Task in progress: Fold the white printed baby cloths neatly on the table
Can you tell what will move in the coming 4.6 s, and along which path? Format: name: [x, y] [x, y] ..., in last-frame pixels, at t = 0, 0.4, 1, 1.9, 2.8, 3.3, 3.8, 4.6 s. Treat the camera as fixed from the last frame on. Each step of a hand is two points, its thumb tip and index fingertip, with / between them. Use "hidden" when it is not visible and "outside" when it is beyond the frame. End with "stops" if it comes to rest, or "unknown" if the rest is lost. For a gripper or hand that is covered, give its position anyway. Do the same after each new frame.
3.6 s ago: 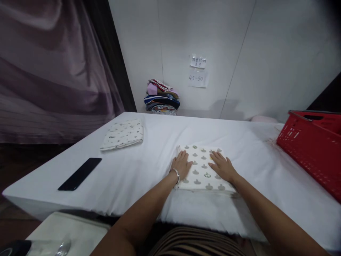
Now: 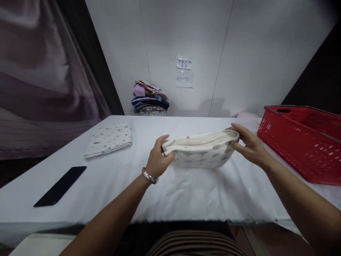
white mushroom-print baby cloth: [201, 148] [195, 166] [192, 166] [195, 165] [191, 166] [195, 166] [201, 167] [201, 168]
left hand: [173, 152]/[169, 137] [177, 146]/[172, 145] [176, 148]/[169, 144] [168, 152]/[167, 154] [171, 164]/[167, 168] [170, 163]/[166, 162] [177, 155]/[174, 155] [173, 162]/[179, 159]
right hand: [231, 144]/[230, 126] [209, 143]/[211, 137] [196, 157]/[195, 149] [180, 178]/[178, 165] [203, 165]/[202, 156] [209, 158]/[213, 150] [222, 162]/[224, 155] [209, 156]/[212, 155]

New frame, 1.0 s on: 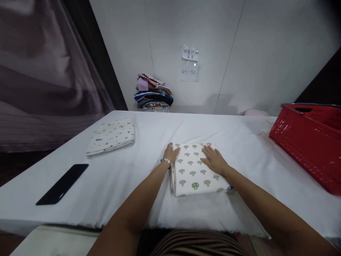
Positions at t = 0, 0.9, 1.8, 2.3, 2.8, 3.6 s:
white mushroom-print baby cloth: [197, 168] [201, 168] [197, 169] [201, 169] [207, 170] [207, 171]
left hand: [180, 148]/[173, 143] [172, 152]/[170, 154] [175, 166]/[170, 170] [174, 164]/[170, 163] [182, 156]/[178, 155] [177, 164]/[184, 161]
right hand: [202, 159]/[201, 149] [185, 182]/[182, 167] [210, 168]/[209, 158] [217, 161]/[220, 152] [231, 167]/[233, 158] [217, 159]/[219, 157]

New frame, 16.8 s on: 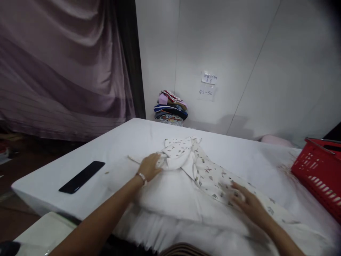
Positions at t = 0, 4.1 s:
white baby cloth with small plant print: [194, 178] [200, 195]
left hand: [159, 167]/[159, 156] [121, 200]/[122, 191]

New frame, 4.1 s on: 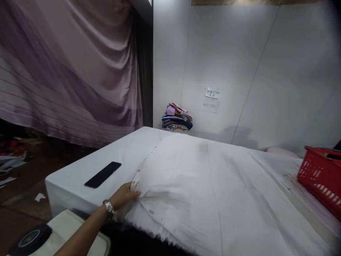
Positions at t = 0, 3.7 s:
white baby cloth with small plant print: [209, 192] [210, 156]
left hand: [141, 192]/[141, 185] [187, 133]/[185, 133]

